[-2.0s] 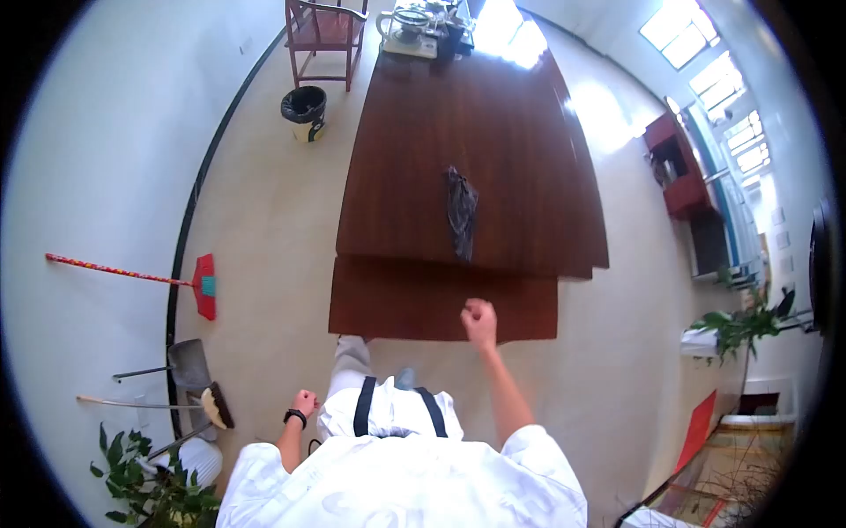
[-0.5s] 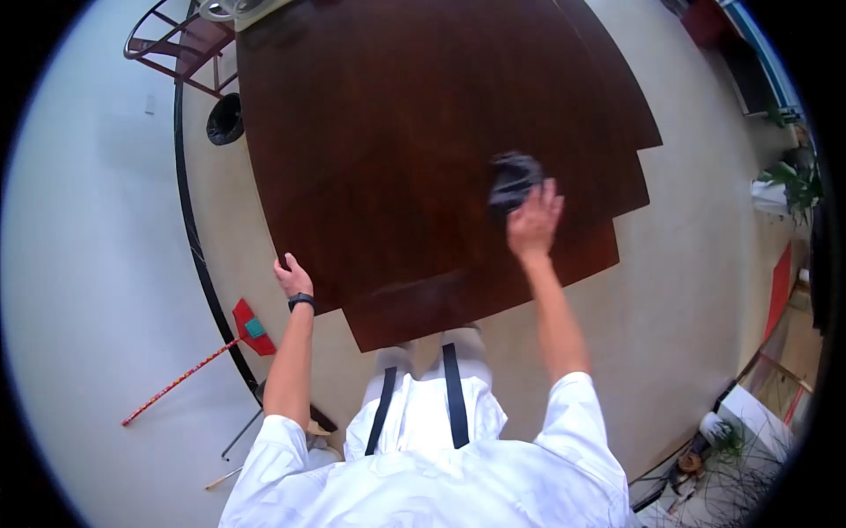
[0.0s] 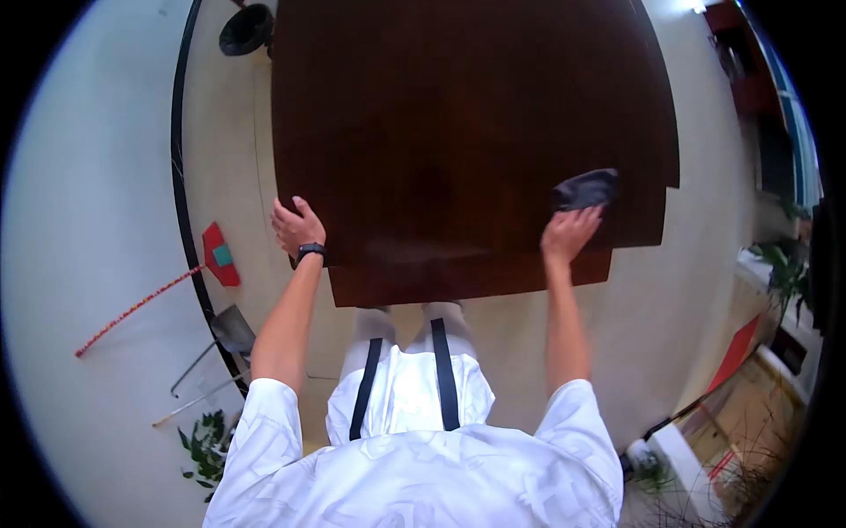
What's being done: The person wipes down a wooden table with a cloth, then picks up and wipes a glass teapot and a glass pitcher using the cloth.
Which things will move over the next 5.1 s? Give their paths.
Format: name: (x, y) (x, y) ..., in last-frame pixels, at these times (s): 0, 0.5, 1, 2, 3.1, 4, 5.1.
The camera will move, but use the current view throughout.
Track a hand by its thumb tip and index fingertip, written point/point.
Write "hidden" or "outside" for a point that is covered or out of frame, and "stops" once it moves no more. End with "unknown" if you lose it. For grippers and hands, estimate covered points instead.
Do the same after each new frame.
dark gray cloth: (586, 191) (294, 202) (400, 196) (639, 201) (266, 108) (647, 140) (271, 93)
left hand: (295, 198)/(274, 199) (276, 203)/(282, 199) (296, 193)/(286, 194) (266, 206)/(256, 211) (285, 197)/(269, 206) (276, 203)/(265, 210) (268, 214)/(261, 215)
right hand: (564, 211)/(577, 204) (296, 261)/(298, 232) (410, 236)/(418, 217) (635, 191)/(639, 197) (260, 158)/(254, 133) (641, 132)/(652, 136) (283, 126)/(272, 103)

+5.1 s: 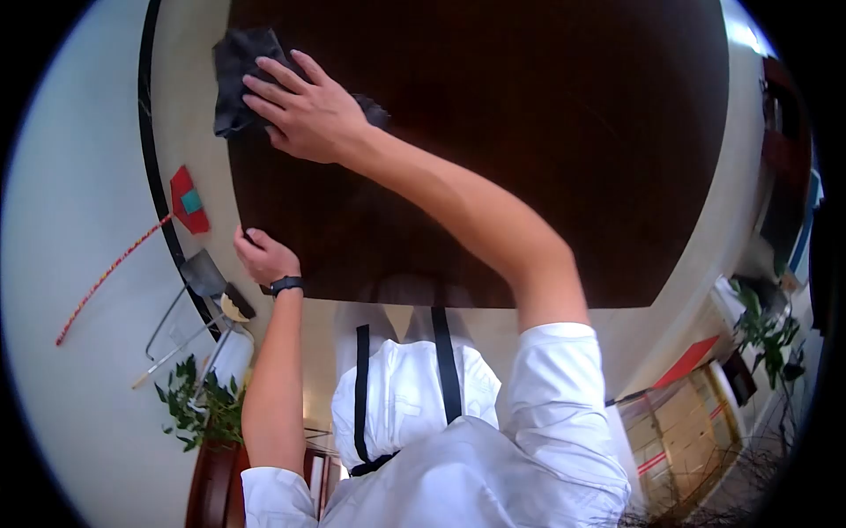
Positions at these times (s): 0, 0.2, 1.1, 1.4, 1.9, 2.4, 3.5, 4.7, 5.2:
dark gray cloth: (251, 79) (455, 13) (683, 186) (626, 197) (491, 302) (485, 318) (262, 289) (211, 70) (200, 27)
left hand: (250, 230)/(241, 225) (250, 228)/(239, 223) (247, 228)/(240, 225) (252, 227)/(244, 222) (257, 281)/(263, 274) (320, 427)/(323, 428) (238, 387)/(238, 386) unknown
right hand: (269, 126)/(253, 90) (472, 52)/(475, 8) (667, 195)/(679, 196) (592, 223)/(615, 212) (442, 322)/(478, 304) (436, 341)/(470, 326) (262, 313)/(260, 291) (206, 68)/(229, 80) (217, 1)/(223, 34)

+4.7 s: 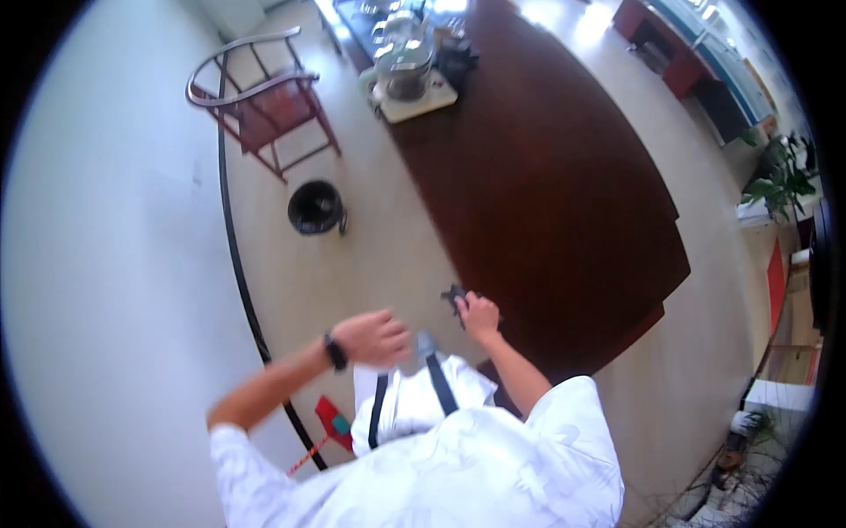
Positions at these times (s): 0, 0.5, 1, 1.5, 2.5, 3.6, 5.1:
dark gray cloth: (457, 301) (443, 280) (446, 214) (532, 165) (642, 156) (457, 164) (621, 137)
left hand: (389, 348)/(384, 344) (368, 220)/(365, 209) (379, 156)/(380, 154) (398, 146)/(398, 161) (415, 130)/(409, 150) (394, 145)/(405, 153) (396, 137)/(399, 148)
right hand: (457, 300)/(469, 304) (455, 267)/(460, 283) (458, 210)/(465, 225) (541, 161)/(551, 169) (645, 148)/(651, 145) (435, 156)/(455, 144) (620, 120)/(622, 115)

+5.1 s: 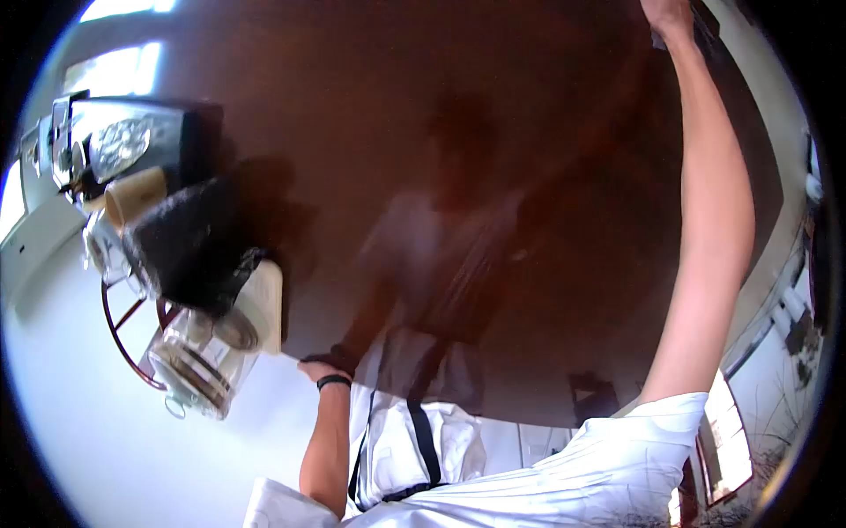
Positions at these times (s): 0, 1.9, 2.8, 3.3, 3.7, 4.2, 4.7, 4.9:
dark gray cloth: (665, 32) outside (292, 247) (304, 402) (317, 409) (539, 417) (419, 399) (330, 395)
left hand: (299, 349)/(312, 330) (277, 334)/(295, 320) (277, 349)/(291, 336) (311, 424)/(312, 425) (336, 442)/(337, 443) (281, 422)/(291, 424) (328, 435)/(332, 435) (339, 441)/(344, 442)
right hand: outside outside (280, 277)/(236, 249) (284, 388)/(264, 381) (311, 406)/(285, 397) (543, 424)/(573, 421) (411, 400)/(409, 393) (341, 399)/(315, 390)

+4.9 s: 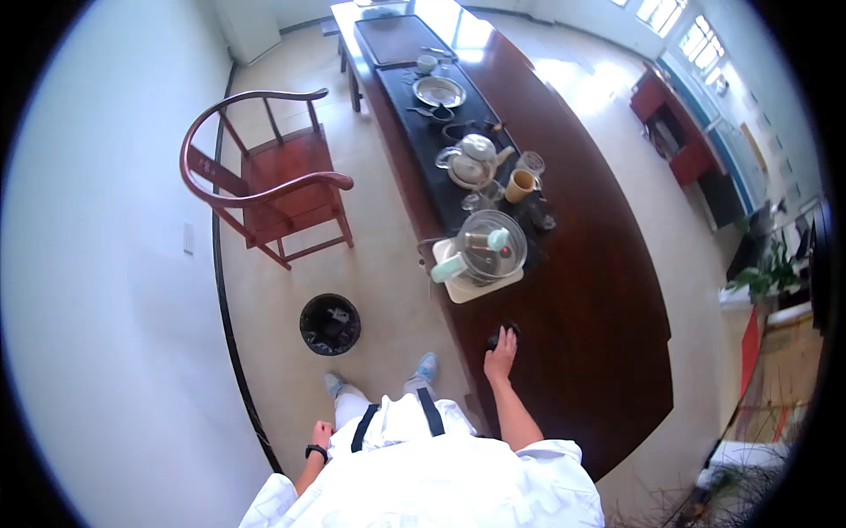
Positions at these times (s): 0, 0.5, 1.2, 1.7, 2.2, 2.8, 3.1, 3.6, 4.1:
dark gray cloth: (505, 337) (394, 367) (177, 186) (180, 186) (179, 126) (247, 89) (254, 85) (241, 86) (246, 84)
left hand: (329, 421)/(329, 426) (249, 438)/(254, 441) (204, 391)/(210, 394) (160, 278)/(162, 281) (174, 187)/(174, 189) (175, 151)/(174, 155) (185, 120)/(184, 122) (216, 86)/(215, 90) (225, 74)/(223, 77)
right hand: (491, 350)/(504, 327) (388, 371)/(400, 351) (179, 199)/(177, 185) (182, 192)/(186, 164) (178, 129)/(191, 108) (245, 87)/(256, 89) (251, 82)/(264, 89) (236, 86)/(254, 85) (241, 87)/(254, 82)

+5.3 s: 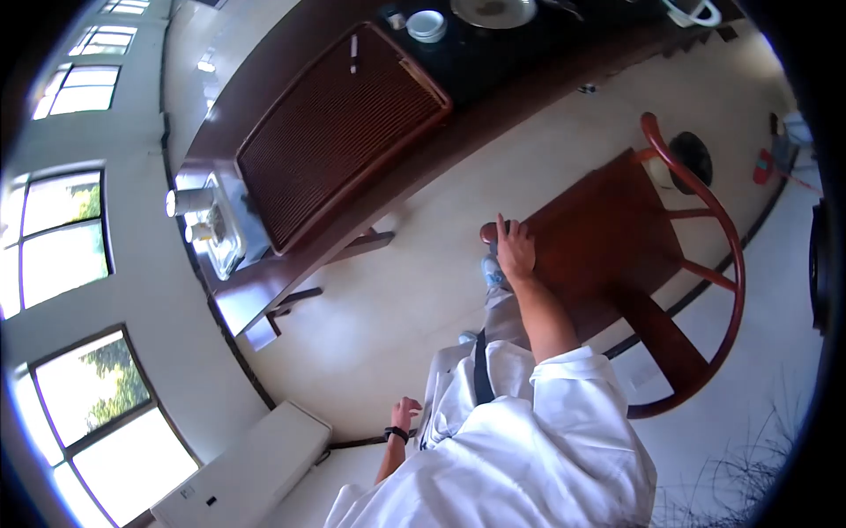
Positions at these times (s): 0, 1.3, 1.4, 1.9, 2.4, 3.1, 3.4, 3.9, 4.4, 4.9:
dark gray cloth: (502, 242) (339, 250) (300, 264) (264, 296) (251, 289) (332, 348) (402, 394) (457, 455) (589, 485) (695, 410)
left hand: (403, 396)/(417, 402) (383, 416)/(390, 416) (380, 427)/(386, 425) (399, 443)/(404, 440) (282, 376)/(289, 373) (255, 330)/(255, 324) (273, 333)/(274, 327) (430, 409)/(434, 401) (633, 454)/(634, 452) (678, 426)/(677, 426)
right hand: (507, 241)/(503, 215) (333, 257)/(340, 235) (292, 270)/(297, 249) (274, 307)/(257, 290) (257, 297)/(244, 287) (332, 344)/(337, 335) (411, 399)/(424, 395) (462, 463)/(473, 459) (594, 493)/(602, 488) (708, 410)/(709, 402)

